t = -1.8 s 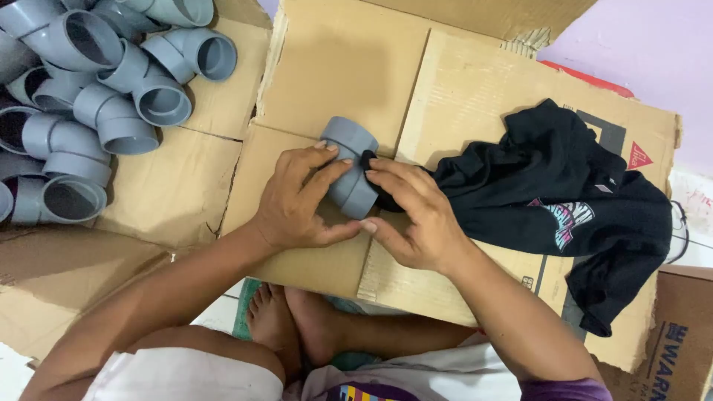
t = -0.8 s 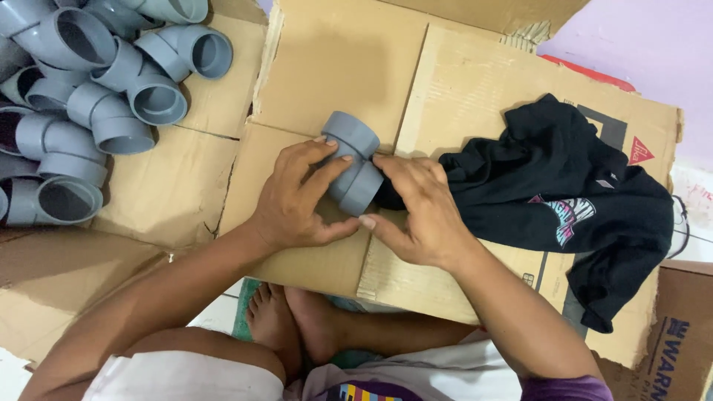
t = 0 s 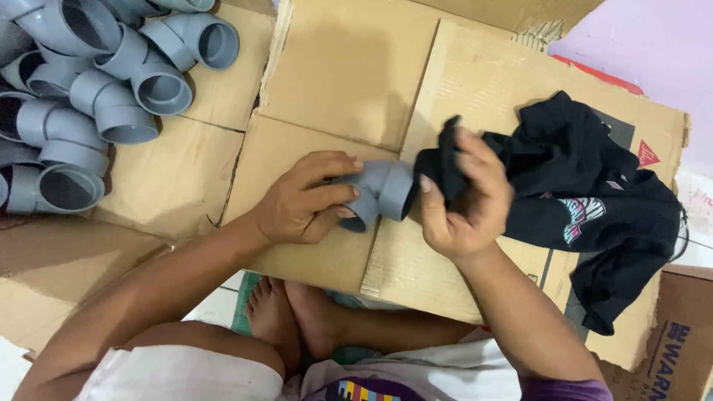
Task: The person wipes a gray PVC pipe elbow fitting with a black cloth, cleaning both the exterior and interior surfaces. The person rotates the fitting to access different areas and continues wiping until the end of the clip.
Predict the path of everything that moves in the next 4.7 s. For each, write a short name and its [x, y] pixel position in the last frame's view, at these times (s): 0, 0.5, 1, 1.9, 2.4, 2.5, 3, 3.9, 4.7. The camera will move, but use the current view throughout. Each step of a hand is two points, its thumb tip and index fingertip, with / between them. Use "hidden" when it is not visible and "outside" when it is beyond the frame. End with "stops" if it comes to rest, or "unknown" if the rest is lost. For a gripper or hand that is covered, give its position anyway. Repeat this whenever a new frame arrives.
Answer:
gray PVC elbow fitting: [373, 189] [363, 172] [359, 167] [358, 168] [357, 158] [357, 159] [355, 170] [352, 173] [345, 178]
black T-shirt cloth: [566, 193] [562, 192] [559, 192] [557, 192] [558, 192] [557, 193] [555, 192] stops
left hand: [355, 212]/[358, 197] [356, 206]/[360, 173] [365, 205]/[358, 177] [363, 207]/[358, 172] [368, 200]/[357, 171] [366, 199]/[356, 172] [365, 205]/[351, 188] [370, 206]/[338, 192] [365, 209]/[328, 201]
right hand: [427, 179]/[460, 159] [382, 219]/[368, 202] [387, 204]/[374, 182] [377, 201]/[369, 187] [378, 206]/[362, 193] [380, 203]/[363, 190] [382, 205]/[366, 190] [380, 210]/[367, 185] [370, 234]/[363, 191]

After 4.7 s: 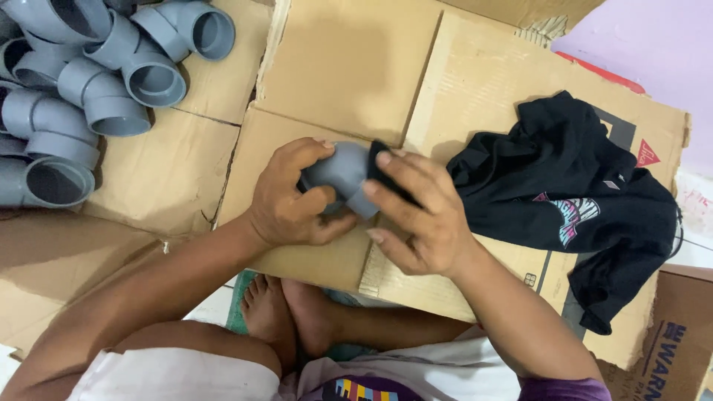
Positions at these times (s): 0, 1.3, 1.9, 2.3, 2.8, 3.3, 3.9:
gray PVC elbow fitting: [345, 175] [353, 171] [354, 171] [364, 178] [357, 167] [356, 184] [360, 178]
left hand: [365, 206]/[328, 198] [366, 211]/[351, 167] [371, 218]/[353, 165] [367, 205]/[366, 169] [364, 196]/[366, 162] [370, 229]/[359, 177] [360, 190]/[353, 161]
right hand: [370, 232]/[364, 189] [361, 235]/[343, 220] [352, 242]/[341, 215] [392, 202]/[379, 176] [376, 206]/[361, 194] [380, 241]/[362, 206] [373, 210]/[384, 149]

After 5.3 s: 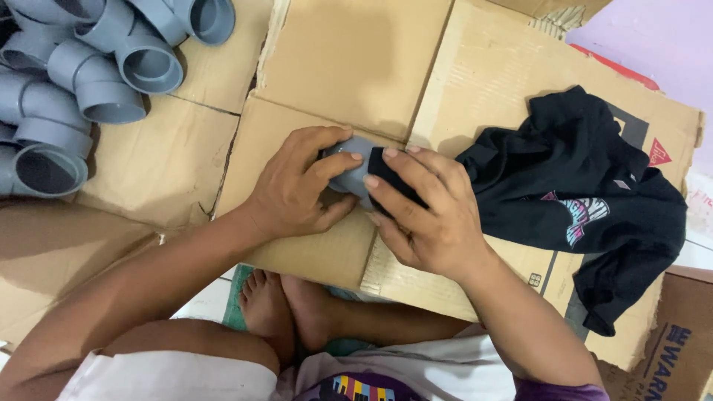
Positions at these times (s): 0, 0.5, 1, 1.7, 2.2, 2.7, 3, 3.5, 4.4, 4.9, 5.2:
gray PVC elbow fitting: [356, 168] [360, 167] [368, 177] [363, 176] [348, 175] [359, 178] [345, 181] [351, 167] [351, 173] [349, 165] [351, 163]
left hand: [362, 186]/[361, 155] [367, 189]/[362, 157] [364, 188]/[370, 171] [370, 218]/[363, 164] [368, 233]/[357, 171] [372, 227]/[351, 167] [371, 236]/[339, 186] [374, 217]/[351, 161] [370, 240]/[344, 165] [361, 227]/[346, 160] [356, 225]/[346, 163]
right hand: [372, 211]/[363, 183] [374, 209]/[372, 176] [373, 209]/[387, 152] [396, 225]/[378, 179] [373, 261]/[359, 216] [379, 221]/[386, 155] [364, 276]/[361, 195] [366, 233]/[375, 161] [370, 233]/[382, 168] [352, 276]/[341, 226] [351, 269]/[340, 229]

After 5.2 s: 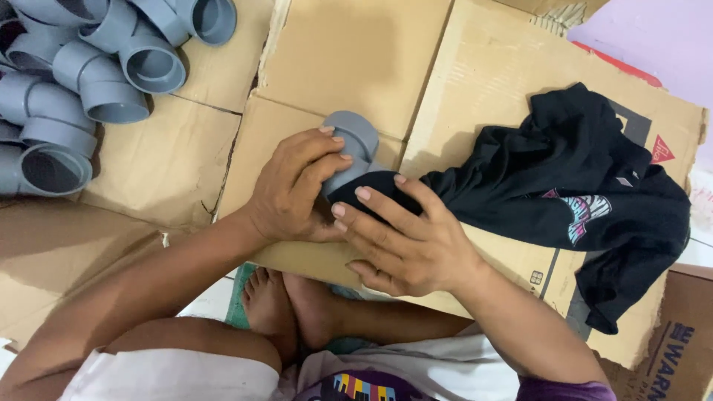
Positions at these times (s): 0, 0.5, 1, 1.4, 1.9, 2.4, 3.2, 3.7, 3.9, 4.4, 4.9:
gray PVC elbow fitting: [351, 162] [348, 167] [353, 170] [356, 170] [356, 151] [362, 136] [371, 163] [372, 162] [370, 156] [366, 165] [366, 165]
left hand: [356, 223]/[346, 161] [368, 233]/[346, 161] [373, 232]/[346, 163] [368, 236]/[351, 161] [362, 186]/[350, 137] [348, 161]/[348, 124] [360, 201]/[356, 155] [356, 198]/[353, 154] [352, 194]/[345, 146] [347, 200]/[344, 147] [346, 208]/[347, 152]
right hand: [350, 267]/[340, 227] [358, 256]/[356, 201] [367, 231]/[379, 167] [355, 229]/[371, 184] [384, 213]/[382, 215] [416, 177]/[407, 176] [372, 219]/[357, 172] [378, 226]/[352, 211] [376, 217]/[356, 202] [404, 189]/[391, 171] [367, 223]/[341, 197]

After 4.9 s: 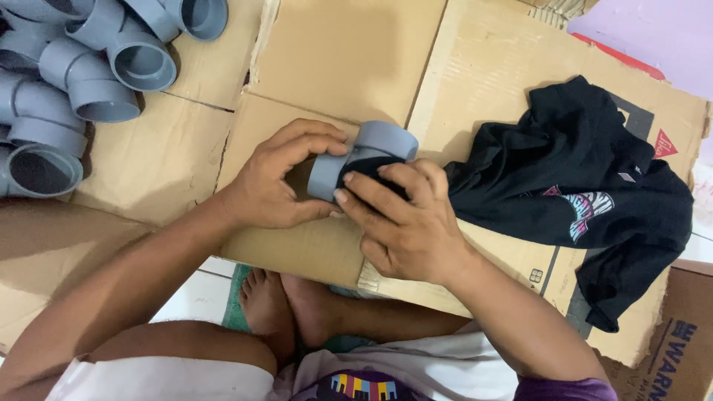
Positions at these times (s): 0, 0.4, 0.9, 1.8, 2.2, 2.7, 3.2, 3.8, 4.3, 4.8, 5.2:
gray PVC elbow fitting: [363, 163] [360, 163] [361, 168] [362, 169] [366, 168] [362, 165] [359, 176] [358, 175] [355, 171] [356, 187] [355, 185]
black T-shirt cloth: [569, 186] [570, 183] [565, 187] [558, 184] [563, 183] [564, 183] [569, 181] [556, 186] [554, 185] [548, 185] [544, 187]
left hand: [343, 206]/[343, 149] [338, 208]/[340, 139] [341, 217]/[330, 145] [340, 218]/[333, 158] [342, 210]/[351, 156] [355, 197]/[343, 150] [346, 198]/[353, 175] [343, 212]/[320, 153] [349, 196]/[335, 142] [344, 215]/[336, 193] [341, 217]/[337, 194]
right hand: [365, 222]/[337, 196] [373, 222]/[337, 203] [349, 227]/[340, 178] [365, 238]/[330, 205] [370, 237]/[336, 212] [389, 197]/[371, 178] [385, 199]/[369, 177] [346, 236]/[328, 194] [384, 205]/[381, 170] [359, 228]/[346, 180] [354, 234]/[332, 218]

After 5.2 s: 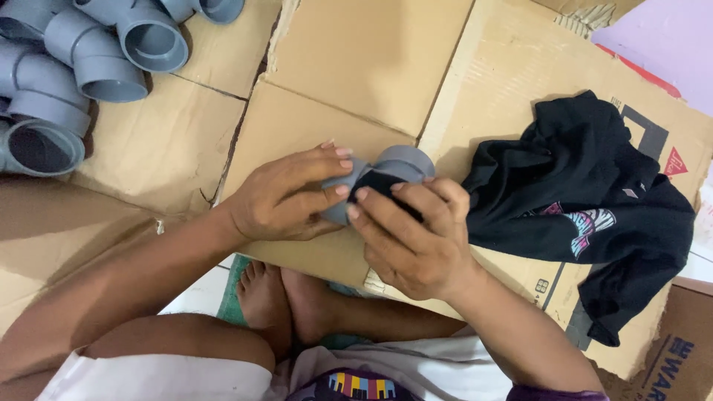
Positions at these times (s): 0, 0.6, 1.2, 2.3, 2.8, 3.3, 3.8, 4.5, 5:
gray PVC elbow fitting: [373, 185] [370, 171] [370, 180] [363, 177] [368, 185] [374, 185] [372, 186] [368, 177] [369, 188]
black T-shirt cloth: [574, 200] [584, 198] [588, 197] [576, 196] [577, 195] [571, 200] [568, 200] [580, 195] [588, 194]
left hand: [355, 216]/[354, 193] [352, 201]/[348, 155] [359, 200]/[366, 176] [360, 213]/[356, 148] [350, 231]/[332, 188] [347, 232]/[320, 202] [347, 233]/[318, 209] [349, 210]/[354, 154] [332, 190]/[354, 177]
right hand: [370, 235]/[349, 218] [399, 207]/[385, 206] [408, 208]/[402, 204] [378, 208]/[365, 202] [372, 213]/[366, 192] [367, 231]/[355, 220] [363, 245]/[343, 220] [422, 200]/[412, 208] [428, 209]/[415, 208]

